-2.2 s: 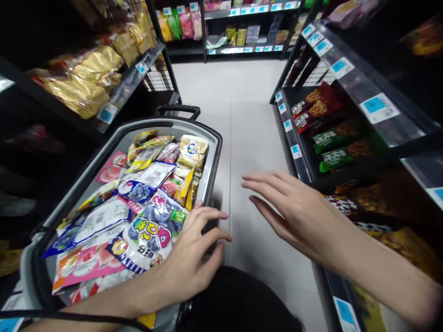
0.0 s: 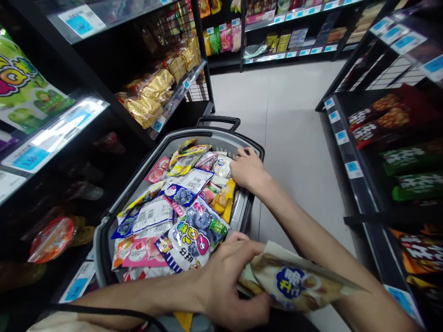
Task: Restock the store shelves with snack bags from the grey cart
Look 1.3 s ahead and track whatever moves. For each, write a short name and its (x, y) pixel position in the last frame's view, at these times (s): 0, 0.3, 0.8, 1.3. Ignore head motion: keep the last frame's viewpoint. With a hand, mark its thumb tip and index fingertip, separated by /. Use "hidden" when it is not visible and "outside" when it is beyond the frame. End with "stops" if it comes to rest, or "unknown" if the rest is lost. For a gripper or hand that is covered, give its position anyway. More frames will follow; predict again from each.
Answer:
cream snack bag with blue logo: (294, 281) (293, 280) (283, 274) (256, 225)
cream snack bag with blue logo: (223, 167) (222, 171) (224, 167) (353, 197)
left hand: (266, 299)/(274, 269) (266, 299)/(274, 267) (262, 292)/(269, 264) (253, 241)/(223, 194)
right hand: (235, 170)/(233, 173) (233, 172)/(232, 175) (235, 164)/(230, 162) (401, 165)/(416, 154)

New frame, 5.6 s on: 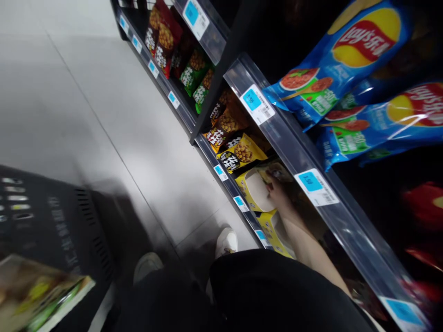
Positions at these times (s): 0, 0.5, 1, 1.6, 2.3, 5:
cream snack bag with blue logo: hidden hidden outside outside (85, 275) hidden

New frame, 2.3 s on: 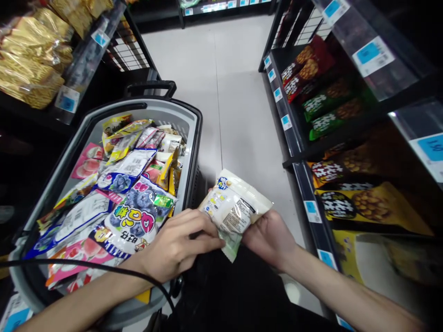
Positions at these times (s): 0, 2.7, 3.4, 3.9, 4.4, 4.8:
yellow snack bag with blue logo: (165, 172) (165, 172) (165, 172) (165, 172) (207, 128) (185, 173)
left hand: (208, 239)/(226, 246) (211, 242)/(227, 235) (214, 245)/(225, 235) (213, 246)/(224, 238) (194, 209)/(193, 187) (189, 194)/(189, 194)

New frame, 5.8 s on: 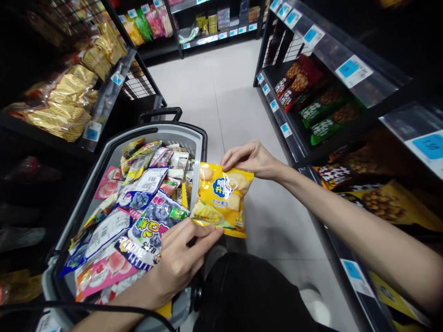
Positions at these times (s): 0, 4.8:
left hand: (203, 235)/(222, 230) (213, 232)/(226, 230)

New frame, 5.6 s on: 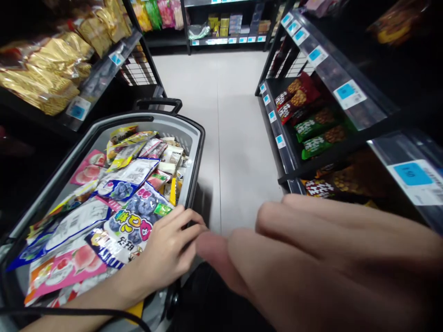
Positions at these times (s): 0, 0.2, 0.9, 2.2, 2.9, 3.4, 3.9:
yellow snack bag with blue logo: (174, 190) (174, 190) (223, 166) (206, 184) (213, 179) (223, 169) (227, 166)
right hand: (218, 241)/(218, 268) (172, 189)/(166, 199) (234, 137)/(228, 136) (222, 161)/(216, 164) (228, 157)/(222, 157) (231, 145)/(230, 147) (233, 140)/(235, 141)

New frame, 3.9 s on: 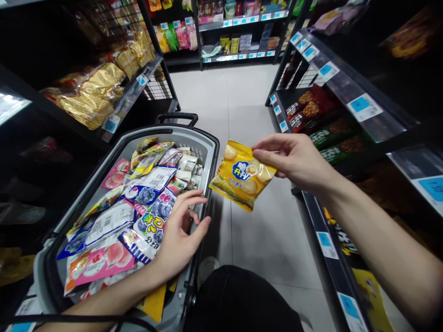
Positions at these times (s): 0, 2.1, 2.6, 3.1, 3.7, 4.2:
yellow snack bag with blue logo: (242, 175) hidden outside hidden hidden hidden
cream snack bag with blue logo: (187, 164) (187, 164) (187, 164) (187, 164) (184, 164) (195, 146)

